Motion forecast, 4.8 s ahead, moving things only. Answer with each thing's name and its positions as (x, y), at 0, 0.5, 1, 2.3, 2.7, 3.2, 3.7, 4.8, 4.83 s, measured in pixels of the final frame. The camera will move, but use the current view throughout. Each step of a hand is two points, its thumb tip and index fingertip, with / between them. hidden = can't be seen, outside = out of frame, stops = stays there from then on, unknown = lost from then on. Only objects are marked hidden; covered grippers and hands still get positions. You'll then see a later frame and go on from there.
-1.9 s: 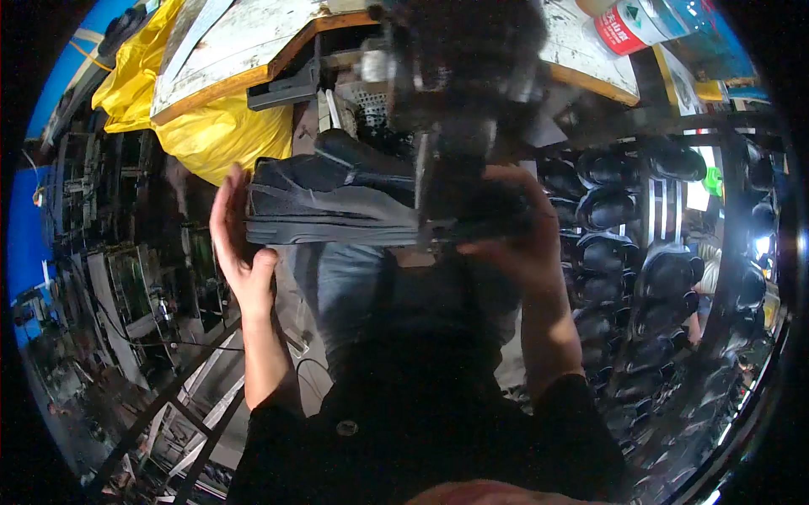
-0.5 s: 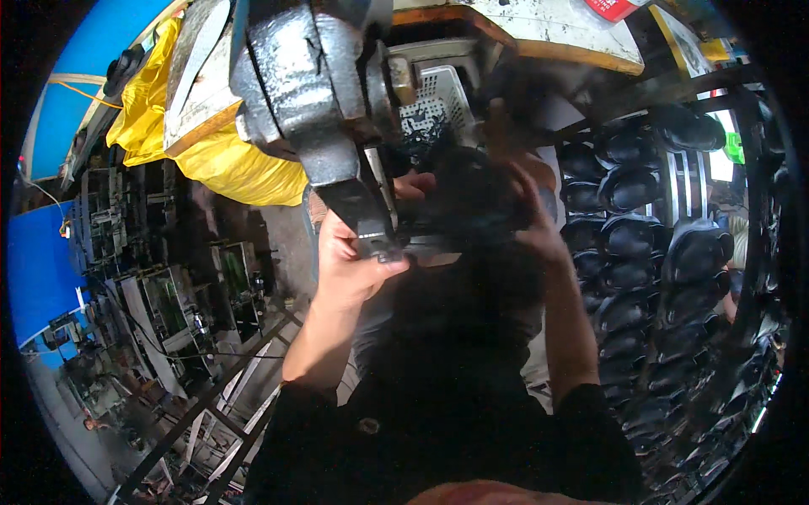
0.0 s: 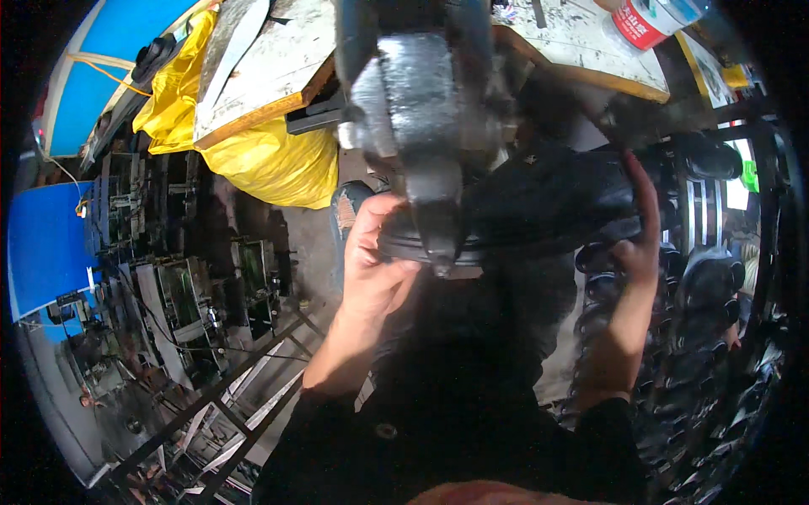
black leather shoe: (525, 208) (510, 218) (429, 230) (464, 226) (463, 225) (476, 223) (510, 228) (734, 228) (733, 224)
left hand: (419, 264)/(399, 199) (374, 245)/(383, 188) (296, 251)/(294, 210) (436, 289)/(389, 216) (440, 286)/(388, 212) (453, 287)/(382, 189) (451, 279)/(401, 205) (473, 256)/(482, 225) (470, 256)/(480, 226)
right hand: (605, 249)/(633, 160) (623, 228)/(644, 173) (488, 286)/(535, 179) (480, 276)/(508, 203) (484, 280)/(504, 212) (503, 270)/(521, 205) (582, 266)/(605, 195) (702, 239)/(720, 227) (696, 233)/(715, 221)

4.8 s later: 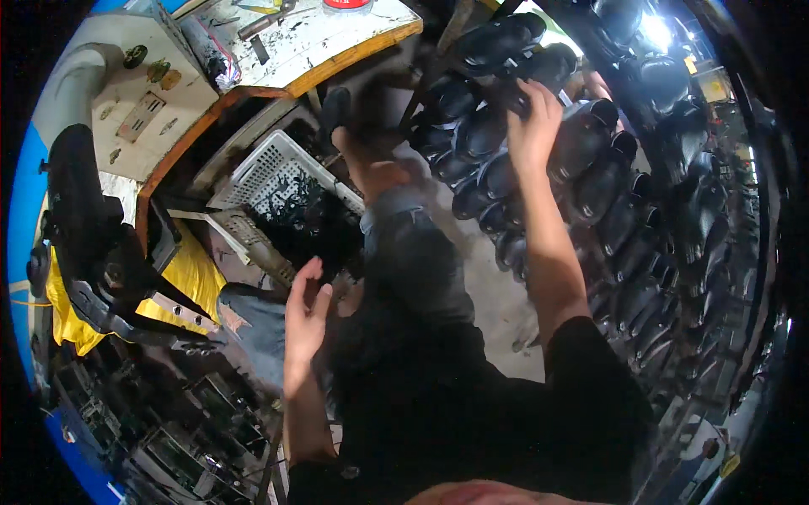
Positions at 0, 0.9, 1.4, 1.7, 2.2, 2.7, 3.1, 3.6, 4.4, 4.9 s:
black leather shoe: (540, 72) (514, 70) stops
black leather shoe: (584, 136) (495, 179) (371, 231) (378, 228) (347, 250) (271, 287) (262, 291) (273, 296) (333, 245) (339, 221)
left hand: (327, 290)/(316, 262) (331, 293)/(309, 257) (309, 344)/(232, 280) (310, 346)/(220, 274) (248, 355)/(193, 306) (215, 364)/(181, 334) (209, 374)/(146, 358) (258, 336)/(217, 307) (249, 349)/(226, 302) (230, 352)/(215, 306)
right hand: (515, 110)/(524, 85) (514, 222)/(528, 186) (464, 188)/(441, 174) (500, 175)/(463, 155) (441, 156)/(395, 141) (308, 287)/(287, 218) (276, 323)/(248, 265) (265, 335)/(232, 277) (389, 234)/(368, 163) (406, 183)/(402, 81)

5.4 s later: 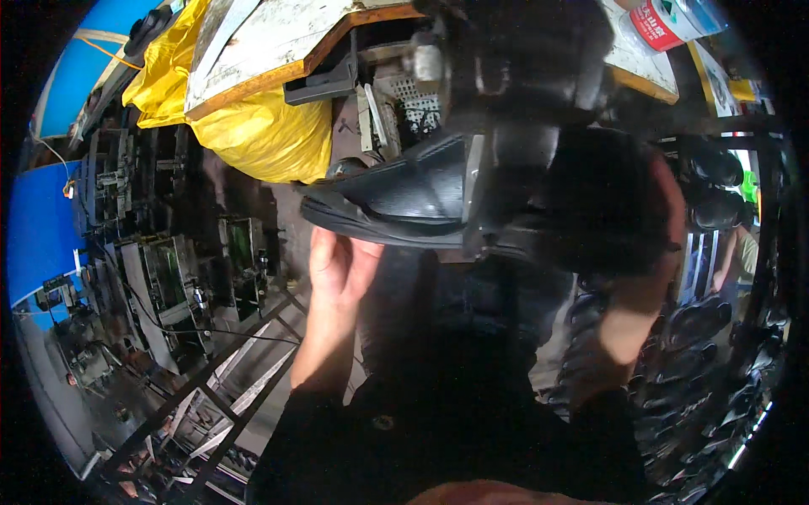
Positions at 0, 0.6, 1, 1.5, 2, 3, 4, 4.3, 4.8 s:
black leather shoe: (493, 202) (426, 199) (457, 209) (485, 212) (501, 213) (718, 298) (711, 264) stops
black leather shoe: (698, 324) (698, 324) (698, 324) (698, 324) (698, 324) (698, 324) (676, 320) (547, 229) (574, 231)
left hand: (316, 224)/(343, 186) (267, 243)/(213, 196) (443, 260)/(447, 148) (471, 275)/(432, 154) (463, 272)/(415, 179) (471, 261)/(480, 212) (491, 278)/(499, 229) (475, 262)/(451, 171) (490, 284)/(445, 153)
right hand: (611, 226)/(644, 155) (490, 272)/(537, 149) (484, 269)/(510, 152) (501, 273)/(533, 179) (550, 260)/(560, 207) (686, 312)/(710, 312) (659, 360)/(698, 355) (635, 277)/(648, 244) (678, 277)/(684, 240)

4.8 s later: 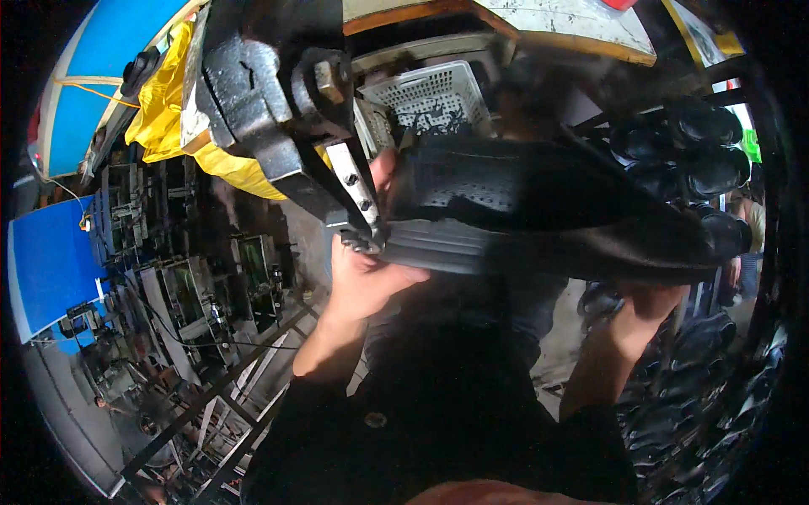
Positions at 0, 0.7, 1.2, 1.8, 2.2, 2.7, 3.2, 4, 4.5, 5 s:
black leather shoe: (537, 215) (413, 200) (366, 199) (388, 213) (420, 203) (476, 195) (492, 191) (453, 203) (416, 193) (503, 213)
left hand: (439, 277)/(380, 158) (317, 258)/(286, 189) (271, 255)/(218, 210) (409, 249)/(394, 186) (405, 259)/(383, 184) (393, 266)/(391, 176) (352, 232)/(360, 172) (326, 227)/(324, 177) (259, 219)/(282, 183) (378, 223)/(348, 157)
right hand: (673, 252)/(678, 210) (536, 247)/(566, 160) (440, 244)/(460, 168) (423, 247)/(430, 185) (450, 248)/(470, 160) (539, 219)/(563, 146) (601, 221)/(646, 134) (554, 249)/(614, 162) (500, 234)/(537, 145) (610, 257)/(637, 194)

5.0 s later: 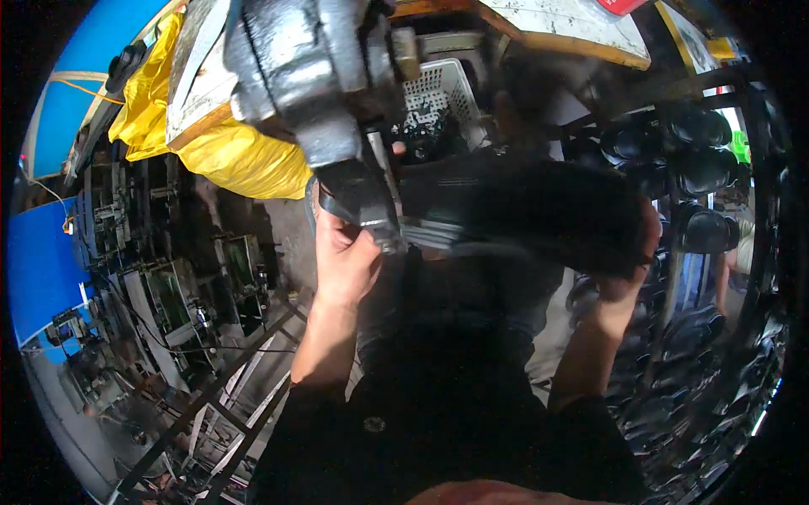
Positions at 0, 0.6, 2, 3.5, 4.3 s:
black leather shoe: (512, 212) (528, 223) (386, 206) (442, 202) (449, 189)
left hand: (383, 223)/(347, 153) (369, 206)/(349, 151) (380, 276)/(313, 166) (421, 271)/(359, 191) (453, 257)/(381, 143)
right hand: (611, 254)/(635, 193) (662, 234)/(650, 184) (417, 274)/(426, 150) (477, 251)/(494, 191) (485, 232)/(493, 171)

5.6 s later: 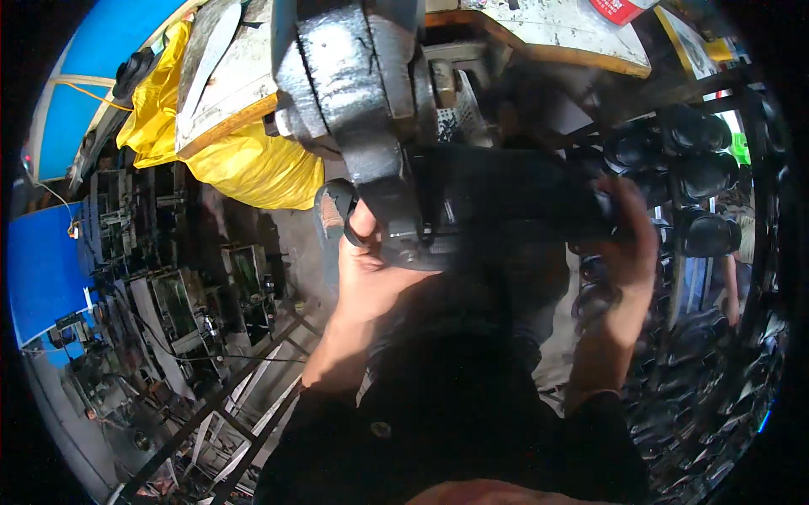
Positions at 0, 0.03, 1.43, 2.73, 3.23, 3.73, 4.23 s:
black leather shoe: (499, 208) (498, 208) (707, 337) hidden (705, 280) stops
black leather shoe: (691, 337) (691, 337) hidden (548, 249) (537, 222) (539, 216) (518, 221)
left hand: (443, 273)/(397, 190) (443, 275)/(394, 187) (476, 254)/(476, 217) (455, 266)/(443, 182) (463, 292)/(416, 160) (476, 292)/(418, 162) (430, 276)/(369, 169)
right hand: (585, 237)/(608, 176) (591, 239)/(620, 174) (671, 356)/(700, 356) (634, 284)/(628, 253) (638, 252)/(640, 209) (672, 244)/(658, 209) (673, 246)/(662, 198)

